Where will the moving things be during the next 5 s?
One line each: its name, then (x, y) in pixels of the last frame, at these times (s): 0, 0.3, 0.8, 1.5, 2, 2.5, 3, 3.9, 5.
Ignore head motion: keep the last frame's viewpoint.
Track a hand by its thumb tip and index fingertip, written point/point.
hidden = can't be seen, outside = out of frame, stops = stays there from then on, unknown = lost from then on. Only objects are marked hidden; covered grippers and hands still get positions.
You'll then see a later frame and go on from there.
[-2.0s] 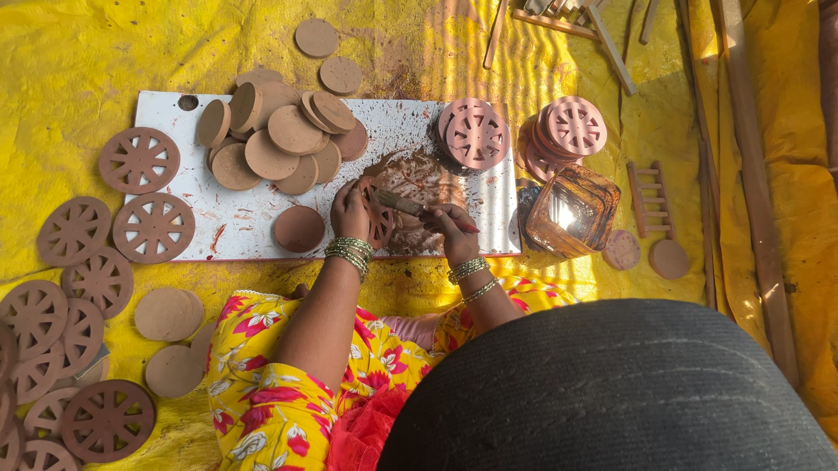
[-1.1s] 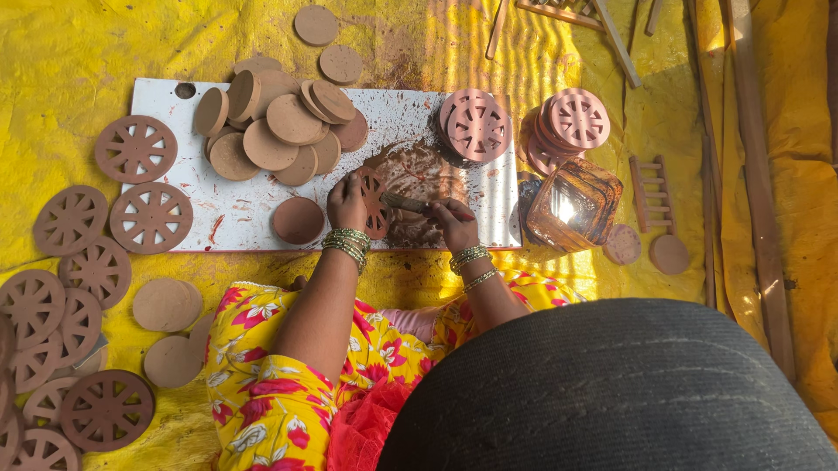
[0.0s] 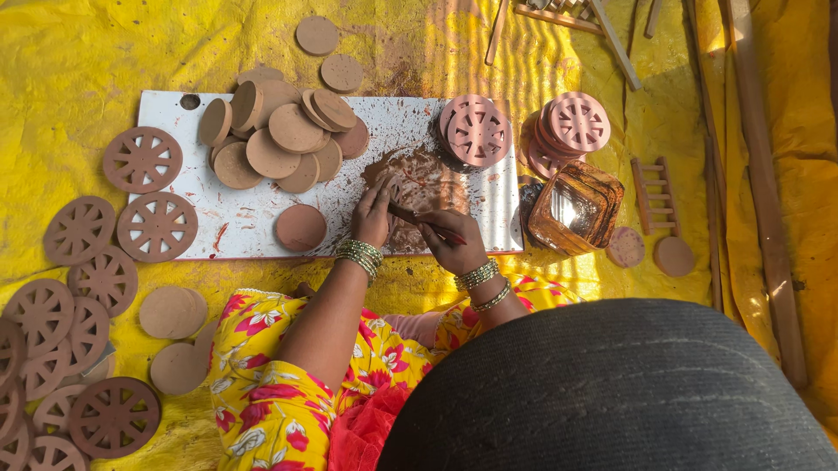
brown spoked toy wheel: (385, 213) (384, 214) (389, 213) (389, 213) (386, 212) (384, 209) (383, 207) (389, 212) (367, 197)
red-handled paintbrush: (423, 224) (418, 223) (422, 230) (415, 232) (417, 224) (413, 233) (414, 232) (420, 243) (434, 213)
left hand: (385, 186)/(390, 173) (377, 186)/(385, 182) (392, 189)/(401, 179) (379, 184)/(386, 183) (370, 180)/(373, 171) (361, 180)/(369, 174) (362, 181)/(370, 175) (386, 189)/(391, 179) (363, 193)/(351, 166)
right hand: (421, 228)/(421, 218) (415, 230)/(413, 220) (419, 238)/(416, 225) (412, 239)/(409, 228) (420, 236)/(419, 225) (416, 241)/(416, 232) (416, 239)/(415, 231) (415, 240)/(417, 242) (428, 212)/(428, 206)

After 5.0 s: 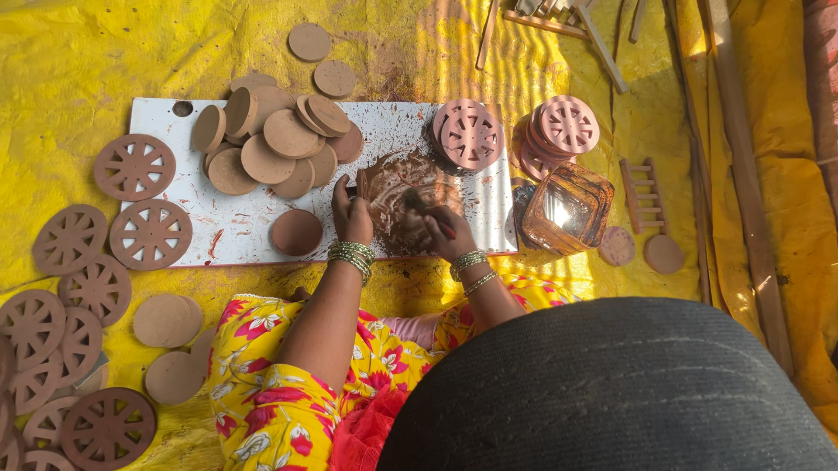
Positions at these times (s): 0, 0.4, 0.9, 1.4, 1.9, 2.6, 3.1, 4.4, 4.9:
red-handled paintbrush: (429, 216) (436, 229) (407, 257) (403, 254) (402, 255) (402, 252) (405, 252) (434, 230) (410, 224)
left hand: (358, 198)/(345, 171) (349, 189)/(348, 167) (354, 197)/(362, 173) (353, 196)/(364, 175) (353, 192)/(360, 177) (356, 191)/(357, 181) (358, 193)/(357, 180) (354, 190)/(360, 182) (358, 188)/(349, 176)
right hand: (423, 215)/(423, 209) (434, 232)/(434, 226) (409, 268)/(403, 257) (405, 265)/(400, 253) (404, 261)/(398, 252) (399, 259)/(394, 248) (399, 258)/(392, 247) (430, 237)/(430, 230) (407, 225)/(403, 215)

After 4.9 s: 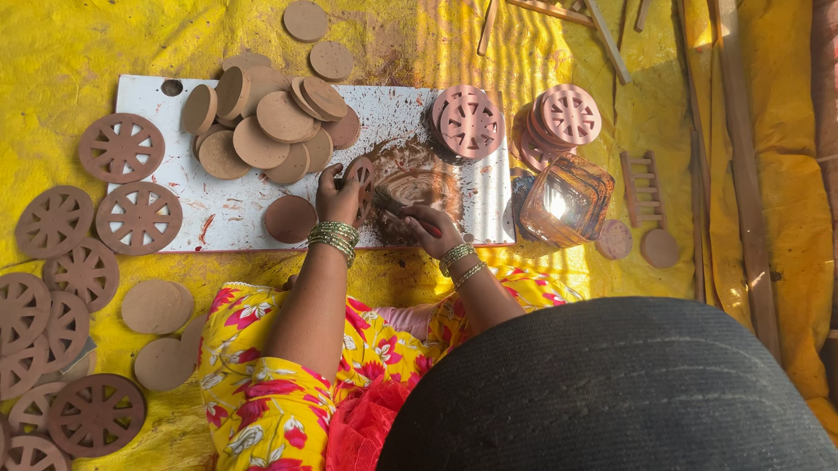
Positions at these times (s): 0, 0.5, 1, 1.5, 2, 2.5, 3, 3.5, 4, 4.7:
brown spoked toy wheel: (357, 188) (354, 199) (358, 196) (355, 195) (357, 195) (354, 194) (356, 193) (372, 208) (365, 197) (361, 196)
red-handled paintbrush: (406, 213) (410, 237) (389, 247) (390, 247) (390, 246) (390, 241) (392, 241) (410, 235) (394, 246) (408, 231)
left hand: (353, 175)/(344, 163) (350, 176)/(352, 181) (356, 177)/(356, 178) (351, 178)/(350, 180) (350, 178)/(349, 179) (348, 178)/(347, 181) (350, 178)/(349, 183) (356, 176)/(359, 193) (349, 170)/(351, 187) (353, 172)/(352, 189)
right hand: (403, 215)/(399, 204) (414, 243)/(406, 234) (391, 256)/(383, 243) (390, 257)/(381, 243) (388, 251)/(382, 238) (389, 247)/(383, 234) (390, 249)/(383, 236) (413, 241)/(407, 233) (394, 252)/(387, 240) (408, 234)/(403, 228)

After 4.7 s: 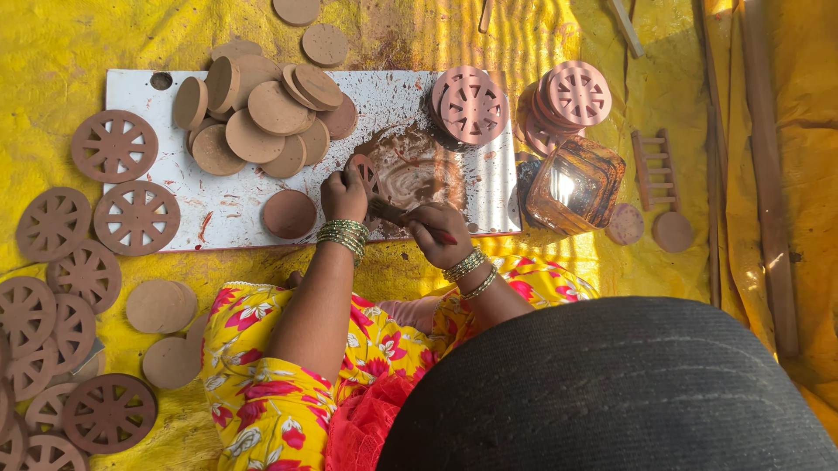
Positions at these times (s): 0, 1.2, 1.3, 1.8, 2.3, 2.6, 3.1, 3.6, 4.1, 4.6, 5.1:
brown spoked toy wheel: (363, 186) (367, 202) (368, 201) (366, 192) (370, 182) (370, 181) (348, 174) (343, 175) (357, 181) (373, 189) (379, 194)
red-handled paintbrush: (411, 222) (406, 223) (412, 219) (411, 224) (406, 232) (409, 237) (446, 217) (434, 230) (439, 213) (412, 231) (407, 241)
left hand: (353, 162)/(353, 179) (347, 166)/(349, 184) (349, 165)/(351, 184) (353, 164)/(353, 177) (360, 160)/(360, 165) (363, 155)/(358, 158) (339, 152)/(342, 145) (343, 175)/(335, 158) (341, 155)/(341, 149) (360, 172)/(363, 172) (371, 174)/(372, 170)
right hand: (411, 225)/(405, 219) (404, 230)/(400, 222) (410, 225)/(405, 216) (412, 229)/(407, 221) (407, 242)/(400, 229) (402, 240)/(399, 231) (442, 200)/(438, 194) (419, 228)/(421, 216) (439, 206)/(438, 202) (421, 248)/(416, 235) (404, 251)/(400, 238)

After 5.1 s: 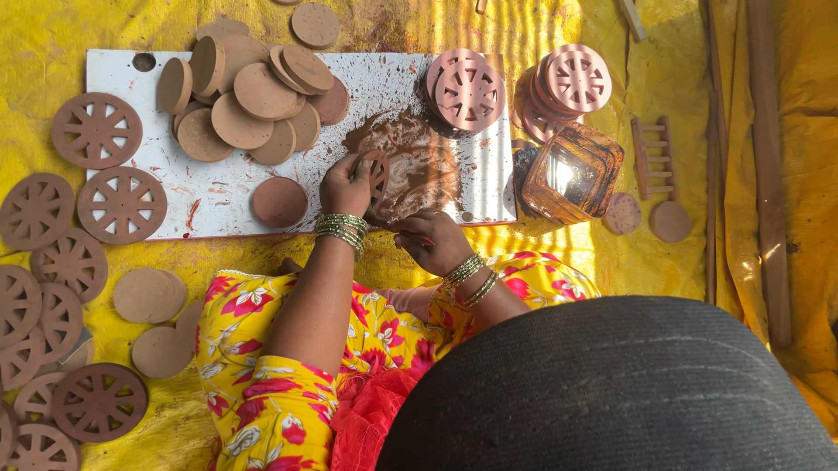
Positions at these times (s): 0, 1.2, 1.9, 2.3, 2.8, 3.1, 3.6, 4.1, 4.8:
red-handled paintbrush: (401, 230) (411, 225) (395, 228) (395, 227) (405, 228) (409, 215) (404, 228) (408, 223) (398, 230)
right hand: (397, 241)/(393, 228) (411, 238)/(407, 226) (396, 238)/(390, 226) (399, 243)/(393, 230) (408, 244)/(404, 233) (412, 227)/(410, 218) (403, 241)/(402, 228) (408, 234)/(407, 225) (396, 234)/(393, 226)

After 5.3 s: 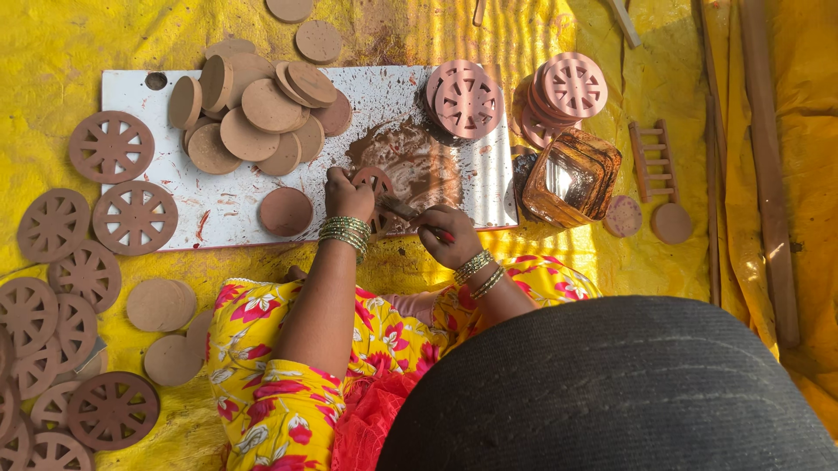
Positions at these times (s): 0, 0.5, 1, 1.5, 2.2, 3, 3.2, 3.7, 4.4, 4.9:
brown spoked toy wheel: (373, 200) (375, 182) stops
left hand: (358, 183)/(343, 172) (366, 186)/(357, 159) (365, 186)/(363, 162) (372, 181)/(361, 163) (368, 178)/(367, 174) (370, 183)/(368, 181) (370, 181)/(367, 176) (372, 182)/(371, 174) (369, 179)/(366, 173) (368, 178)/(363, 170)
right hand: (422, 229)/(415, 221) (426, 218)/(422, 219) (423, 208)/(417, 212) (422, 196)/(416, 202) (422, 201)/(423, 210) (397, 219)/(402, 220) (405, 214)/(414, 220) (407, 214)/(415, 218) stops

